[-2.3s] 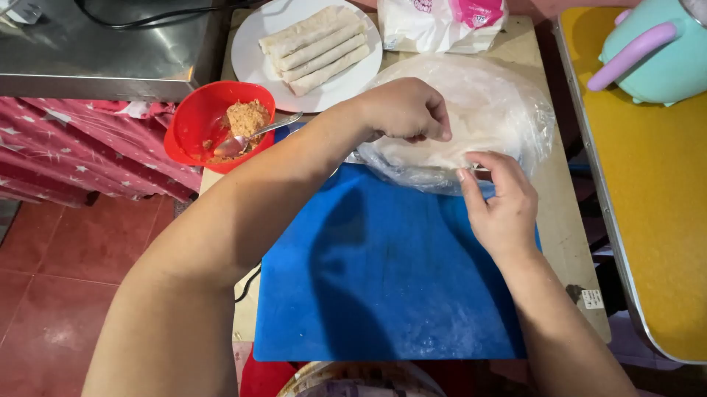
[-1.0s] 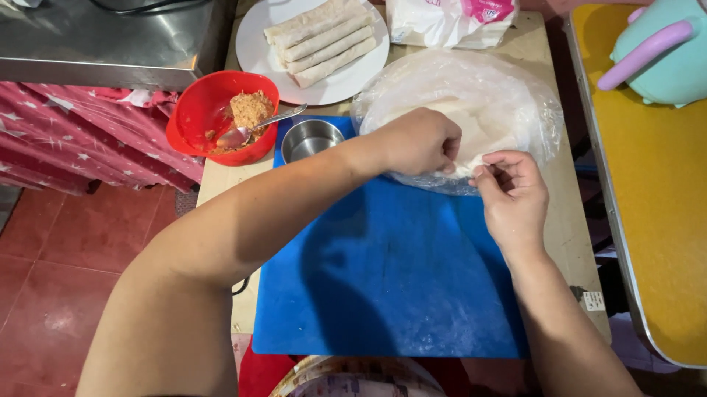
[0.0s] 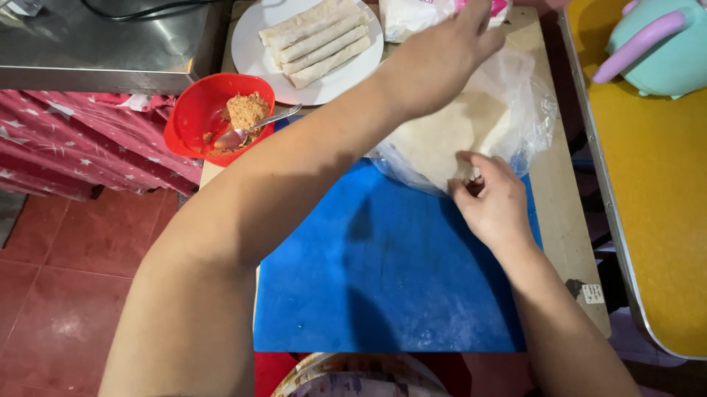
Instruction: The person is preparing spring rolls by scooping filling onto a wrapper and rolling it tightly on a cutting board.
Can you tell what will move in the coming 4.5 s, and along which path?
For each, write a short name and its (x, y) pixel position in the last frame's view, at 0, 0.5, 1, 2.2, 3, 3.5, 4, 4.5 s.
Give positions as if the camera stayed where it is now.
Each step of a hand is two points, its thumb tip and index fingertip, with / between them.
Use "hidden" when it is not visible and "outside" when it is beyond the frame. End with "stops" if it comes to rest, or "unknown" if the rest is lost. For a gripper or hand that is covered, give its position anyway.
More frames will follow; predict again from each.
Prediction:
thin round spring roll wrapper: (486, 72) (508, 37) (441, 162) (397, 253) stops
metal spoon: (256, 128) (256, 128) (256, 128) (256, 128) (228, 77) (209, 110) (231, 125) (224, 132)
left hand: (472, 50)/(483, 42) outside (556, 56)/(491, 71) (151, 177)/(142, 163) (191, 152)/(143, 118) (195, 150)/(148, 120) stops
right hand: (454, 182)/(458, 156) (420, 135)/(446, 87) (518, 163)/(528, 92) (326, 177)/(317, 149) (254, 77)/(253, 71) (215, 106)/(238, 108) (245, 120)/(252, 118) (238, 126)/(244, 126)

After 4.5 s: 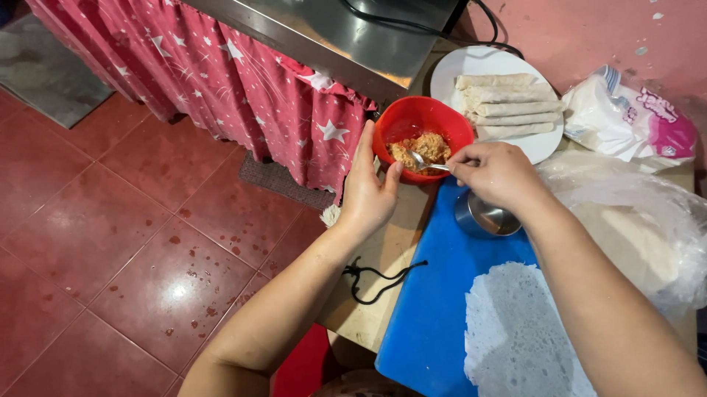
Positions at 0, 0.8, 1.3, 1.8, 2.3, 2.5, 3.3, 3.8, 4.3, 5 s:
metal spoon: (432, 165) (451, 145) (432, 165) (448, 149) (488, 152) (594, 239) outside (589, 239) (441, 135) (418, 137)
scoop of orange filling: hidden (416, 129) (401, 152) (413, 132) (449, 125) (538, 210) (552, 371) stops
left hand: (399, 165)/(371, 120) (397, 163)/(371, 121) (402, 162)/(376, 120) (399, 166)/(374, 122) (397, 164)/(371, 125) (395, 165)/(376, 127) (408, 177)/(414, 134) (402, 173)/(385, 132) (402, 172)/(390, 128) (408, 169)/(404, 127)
right hand: (455, 168)/(452, 168) (479, 155)/(468, 152) (451, 165)/(448, 162) (475, 159)/(466, 158) (520, 163)/(514, 159) (653, 262)/(635, 271) outside (647, 285)/(647, 259) (464, 155)/(456, 132) (629, 340)/(603, 298)

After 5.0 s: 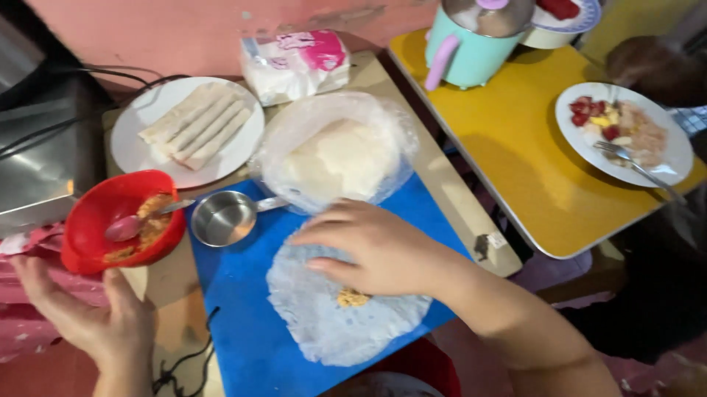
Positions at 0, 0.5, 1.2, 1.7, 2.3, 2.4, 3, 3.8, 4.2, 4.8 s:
scoop of orange filling: (352, 297) (352, 297) (358, 294) (352, 293) (347, 299) (353, 295) (349, 298) (369, 290) (367, 290) (351, 297)
left hand: (104, 276)/(29, 265) (97, 278)/(71, 261) (363, 314)/(346, 291) (344, 312)/(332, 293) (348, 316)/(332, 294) (365, 311)/(345, 280) (361, 308)/(347, 284) (340, 312)/(341, 294) (362, 304)/(363, 289) (342, 307)/(336, 299)
right hand: (311, 265)/(286, 247) (471, 278)/(459, 257) (372, 304)/(371, 285) (374, 296)/(365, 273) (375, 295)/(367, 286) (366, 297)/(366, 280) (369, 294)/(370, 285) (382, 293)/(379, 284) (370, 295)/(370, 287) (379, 288)/(373, 280)

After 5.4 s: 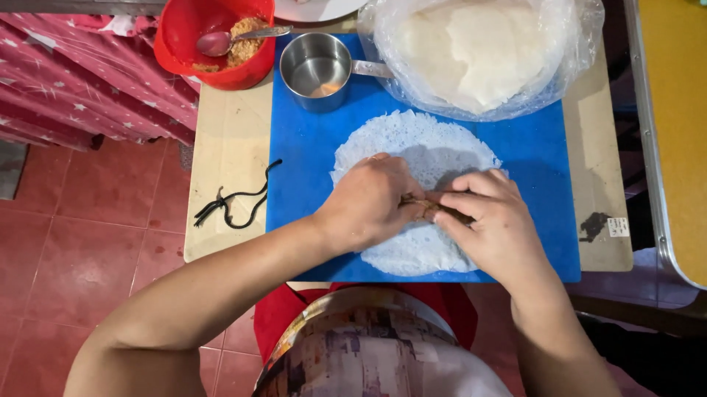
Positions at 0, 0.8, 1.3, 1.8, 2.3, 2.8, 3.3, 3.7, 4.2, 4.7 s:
scoop of orange filling: (425, 203) (413, 209) (321, 268) (321, 268) (422, 210) (429, 206) (426, 204) (433, 204) (441, 205) (425, 206)
left hand: (424, 212)/(419, 200) (379, 213)/(378, 208) outside (2, 242)/outside (413, 228)/(419, 184) (396, 196)/(401, 173) (377, 209)/(377, 207) (428, 209)/(416, 207) (443, 204)/(435, 194) (372, 256)/(372, 244)
right hand: (436, 210)/(440, 201) (466, 222)/(465, 207) unknown

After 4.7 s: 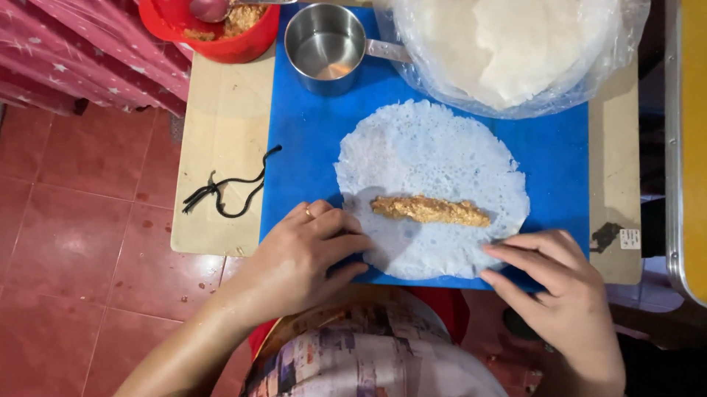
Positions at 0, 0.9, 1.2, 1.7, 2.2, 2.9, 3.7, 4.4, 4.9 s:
thin round spring roll wrapper: (431, 190) (421, 183) (424, 173) (416, 171) (420, 174) (429, 163) (440, 172) (431, 173) (423, 171)
left hand: (368, 261)/(369, 249) (365, 229)/(367, 223) (403, 218)/(407, 184) (417, 210)/(430, 196) (336, 217)/(340, 199) (354, 209)/(369, 186) (367, 213)/(390, 194) stops
right hand: (485, 276)/(486, 247) (497, 225)/(487, 215) (486, 179)/(480, 172) (451, 212)/(451, 199) (494, 223)/(487, 204) (390, 220)/(378, 205) (519, 211)/(510, 202) (474, 215)/(479, 204) (476, 212)/(468, 195)

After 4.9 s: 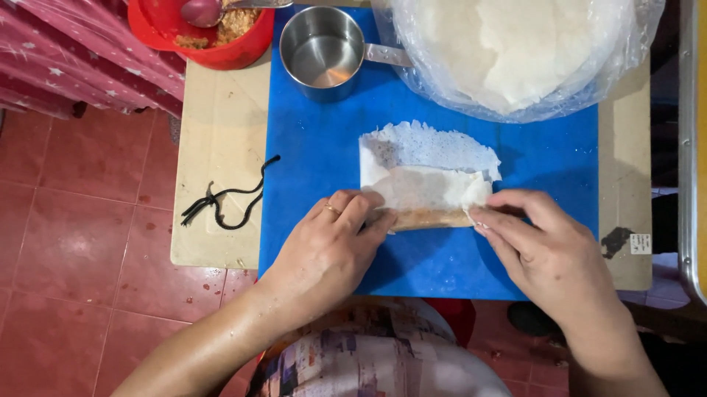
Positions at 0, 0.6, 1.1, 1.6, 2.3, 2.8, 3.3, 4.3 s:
left hand: (369, 228)/(390, 214) (373, 230)/(395, 215) (375, 218)/(390, 214) (373, 199)/(376, 173) (369, 206)/(373, 201) (368, 212)/(371, 206) (367, 213)/(384, 202) (365, 182)/(357, 193)
right hand: (482, 226)/(473, 208) (480, 232)/(473, 217) (483, 221)/(470, 209) (483, 207)/(460, 192) (484, 215)/(472, 201) (487, 218)/(463, 199) (487, 211)/(470, 200) (491, 190)/(476, 181)

